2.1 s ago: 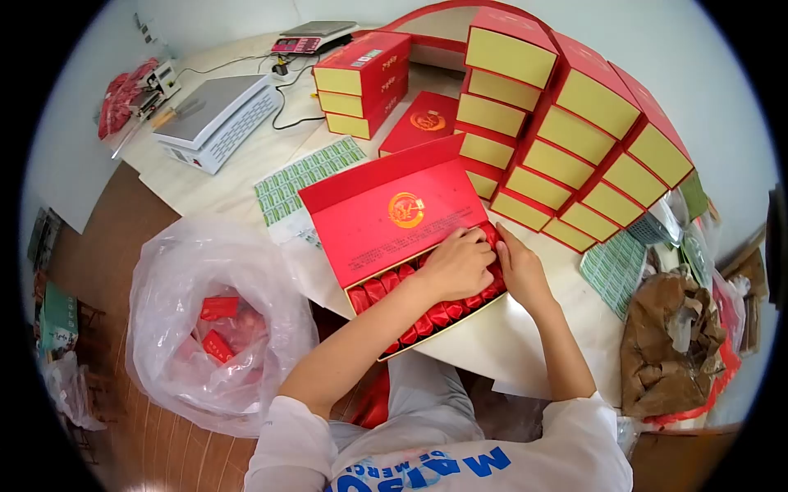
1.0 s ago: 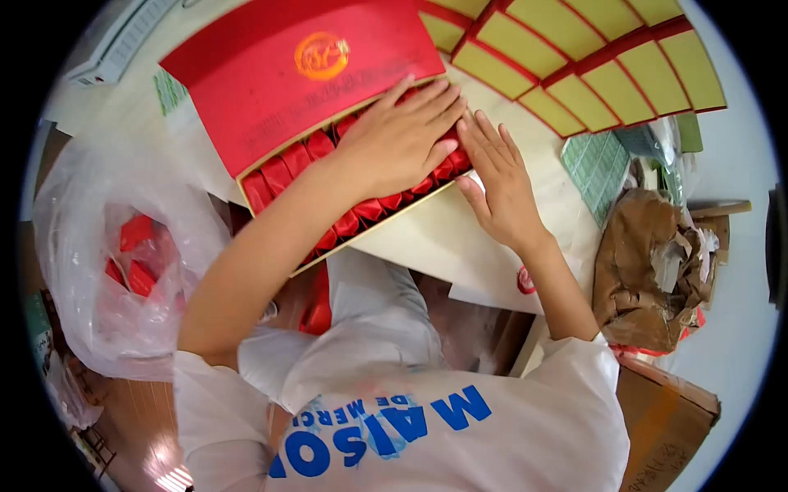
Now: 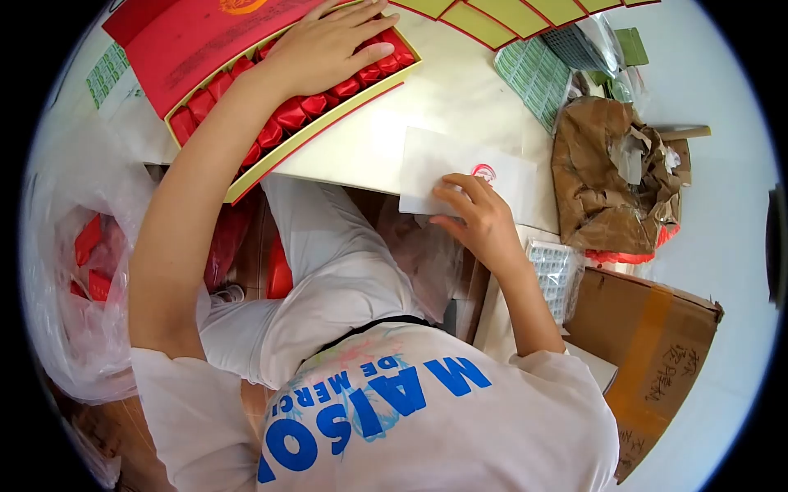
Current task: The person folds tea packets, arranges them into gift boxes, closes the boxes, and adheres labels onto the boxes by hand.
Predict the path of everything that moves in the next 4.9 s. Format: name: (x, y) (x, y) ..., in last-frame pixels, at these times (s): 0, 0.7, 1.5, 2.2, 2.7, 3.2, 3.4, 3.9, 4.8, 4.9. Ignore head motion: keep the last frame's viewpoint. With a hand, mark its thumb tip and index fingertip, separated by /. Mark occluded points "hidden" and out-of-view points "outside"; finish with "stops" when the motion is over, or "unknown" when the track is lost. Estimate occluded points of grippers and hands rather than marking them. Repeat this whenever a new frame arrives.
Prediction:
red gift box with gold emblem: (271, 68) (273, 62) (260, 59) (286, 88) (269, 94) (275, 91) stops
translucent paper liner with red logo: (468, 178) (468, 166) (256, 87) hidden hidden hidden hidden hidden hidden hidden
white QR code label: hidden hidden hidden hidden hidden hidden hidden (138, 91) (117, 119) (134, 127)
left hand: (381, 47)/(395, 12) outside (116, 135)/(133, 98) (225, 108)/(235, 71) (272, 168)/(257, 81) (148, 110)/(126, 103) (146, 105)/(128, 98) (146, 106)/(126, 98) (116, 150)/(139, 129) (125, 164)/(145, 144)
right hand: (440, 222)/(442, 192) (502, 176)/(495, 156) (275, 156)/(229, 145) (524, 51)/(522, 13) (305, 5)/outside (152, 82)/(142, 77) (161, 82)/(151, 75) (149, 89)/(148, 86) (142, 130)/(122, 130) (147, 125)/(126, 110)

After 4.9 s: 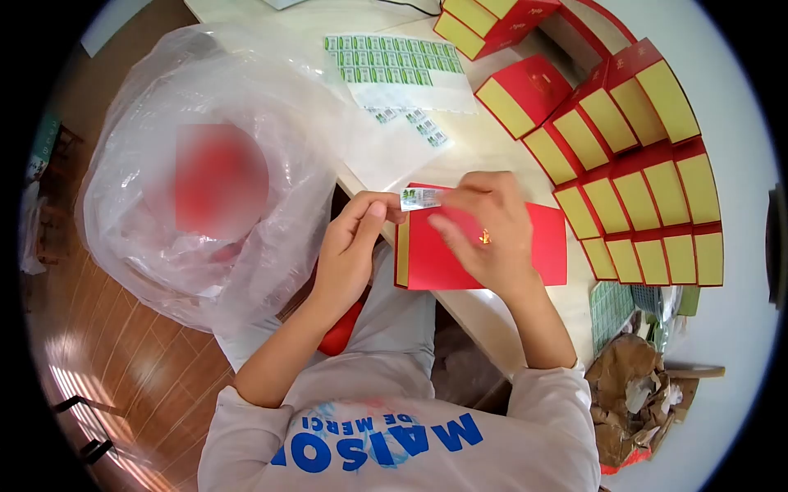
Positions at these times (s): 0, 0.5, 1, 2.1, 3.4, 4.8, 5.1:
red gift box with gold emblem: (480, 242) (475, 239) (482, 262) hidden (481, 257) (500, 223) (473, 217)
white QR code label: (421, 198) (484, 199) (459, 239) (429, 250) (423, 251) hidden hidden
left hand: (380, 204)/(402, 206) (416, 210)/(405, 167) (399, 234)/(415, 236) unknown
right hand: (439, 216)/(449, 198) (499, 201)/(499, 196) (476, 232)/(470, 193) (445, 243)/(441, 198) (439, 242)/(433, 199) (609, 210)/(603, 194) (563, 208)/(572, 202)

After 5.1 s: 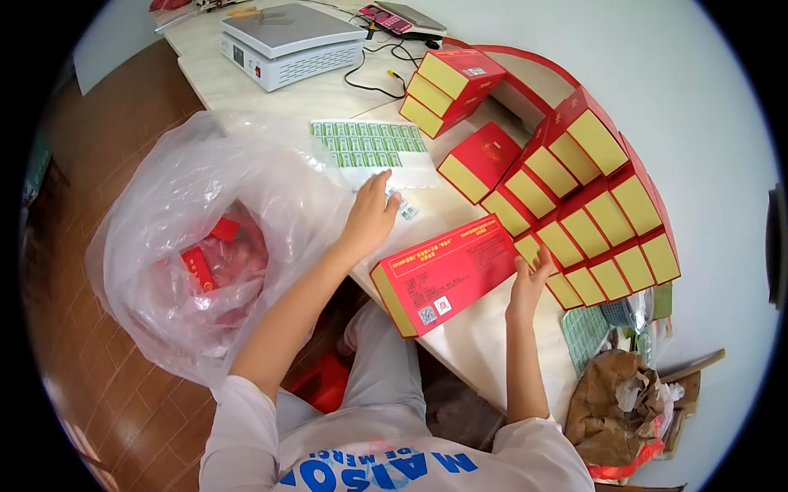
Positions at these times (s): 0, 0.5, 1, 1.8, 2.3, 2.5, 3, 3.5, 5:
green and white label: hidden hidden (399, 154) (407, 145) (411, 175) (422, 262) (451, 315) (463, 295) (466, 291)
left hand: (397, 195)/(389, 172) (342, 175)/(330, 146) (385, 171)/(378, 153) (385, 172)/(375, 151) (407, 197)/(410, 198) (412, 264)/(414, 267) (432, 318)/(430, 318) (430, 319)/(440, 307) (456, 338)/(463, 290)
right hand: (519, 254)/(527, 247) (395, 170)/(391, 152) (393, 172)/(392, 155) (410, 140)/(412, 139) (422, 188)/(429, 181) (431, 277)/(438, 265) (464, 315)/(470, 306) (469, 287)/(473, 292) (507, 258)/(505, 262)

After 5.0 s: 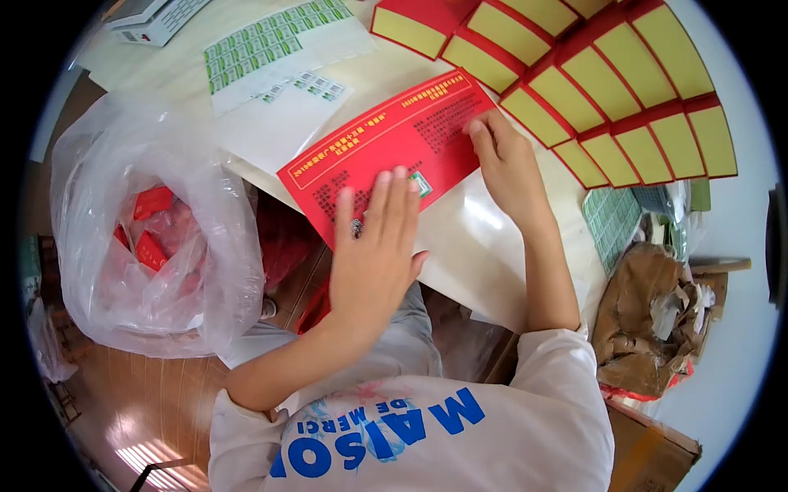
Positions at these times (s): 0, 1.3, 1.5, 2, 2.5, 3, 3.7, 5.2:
red gift box with gold emblem: (388, 154) (396, 184) (386, 189) outside outside outside stops
red gift box with gold emblem: (419, 22) (419, 22) (419, 22) (419, 22) (419, 22) outside outside outside
green and white label: (420, 184) (444, 207) (431, 215) outside hidden hidden hidden hidden
left hand: (420, 254)/(411, 186) outside unknown
right hand: (475, 124)/(476, 131) (437, 286)/(417, 275) (423, 288)/(402, 277) outside outside outside outside outside

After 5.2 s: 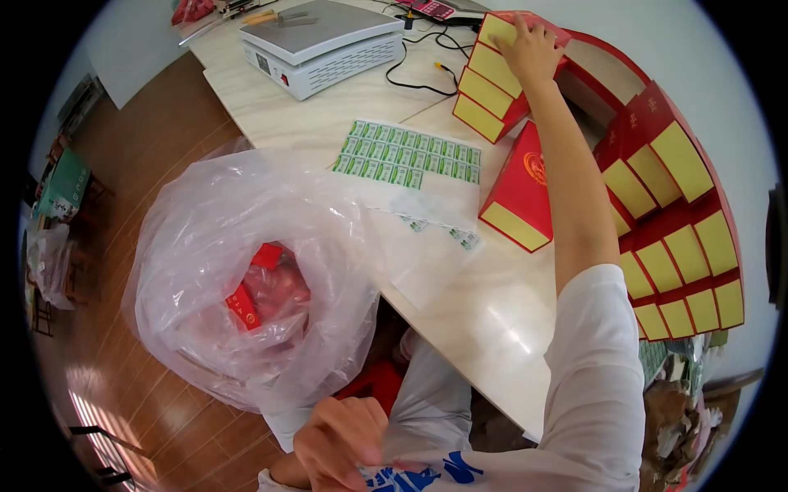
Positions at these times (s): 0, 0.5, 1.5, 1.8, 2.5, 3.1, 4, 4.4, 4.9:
red gift box with gold emblem: (523, 191) (522, 200) (519, 345) (524, 367) (520, 323) (488, 329) stops
red foil tea packet: (244, 306) (244, 306) (244, 306) (244, 306) (244, 306) (244, 306) (267, 381) (267, 403) (274, 416)
left hand: outside/(354, 479) (422, 374)/(407, 331) (458, 327)/(454, 284) (453, 333)/(459, 299) (462, 257)/(465, 261) (337, 388)/(346, 383) (256, 403)/(243, 366) (292, 408)/(250, 372) (304, 418)/(259, 378)
right hand: (505, 40)/(523, 18) (535, 138)/(545, 141) (575, 367)/(582, 351) (584, 367)/(592, 353) (569, 348)/(582, 326) (421, 402)/(419, 394) (291, 378)/(284, 386) (281, 398)/(264, 378) (280, 411)/(269, 401)

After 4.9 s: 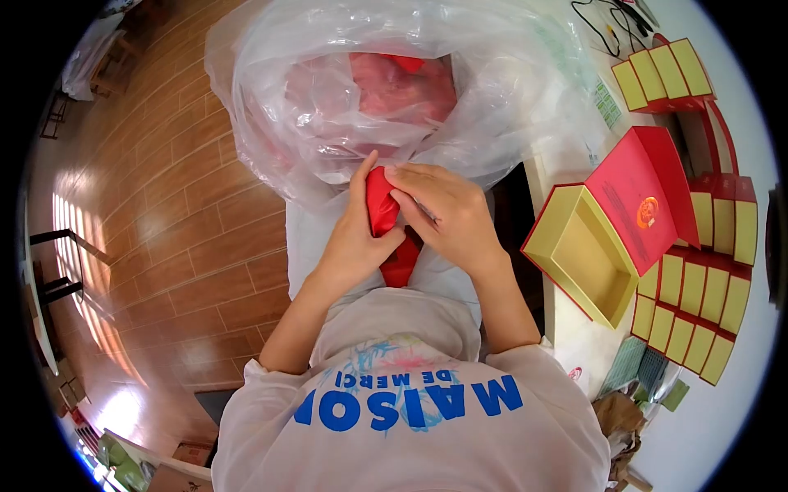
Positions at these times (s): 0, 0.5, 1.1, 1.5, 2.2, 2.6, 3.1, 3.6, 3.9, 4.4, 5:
red foil tea packet: (382, 202) (376, 198) (376, 216) (335, 218) (333, 193) (332, 194) (355, 194) (290, 190) (285, 191) (346, 155) (345, 168)
red foil tea packet: (408, 63) (408, 63) (408, 63) (408, 63) (408, 63) (408, 63) (408, 63) (395, 54) (389, 81) (439, 192) (366, 186)
left hand: (400, 224)/(369, 153) (395, 222)/(366, 149) (385, 243)/(385, 176) (266, 181)/(361, 192) (316, 164)/(331, 177) (294, 176)/(326, 183) (319, 174)/(339, 149) (304, 201)/(300, 154) (299, 191)/(309, 172) (365, 158)/(364, 130) (360, 159)/(378, 175)
right hand: (396, 197)/(396, 177) (383, 212)/(389, 172) (406, 198)/(398, 185) (402, 211)/(399, 198) (367, 245)/(359, 233) (372, 222)/(374, 207) (379, 188)/(350, 161) (406, 60)/(408, 44) (423, 80)/(416, 73) (444, 131)/(429, 132) (372, 238)/(370, 209)

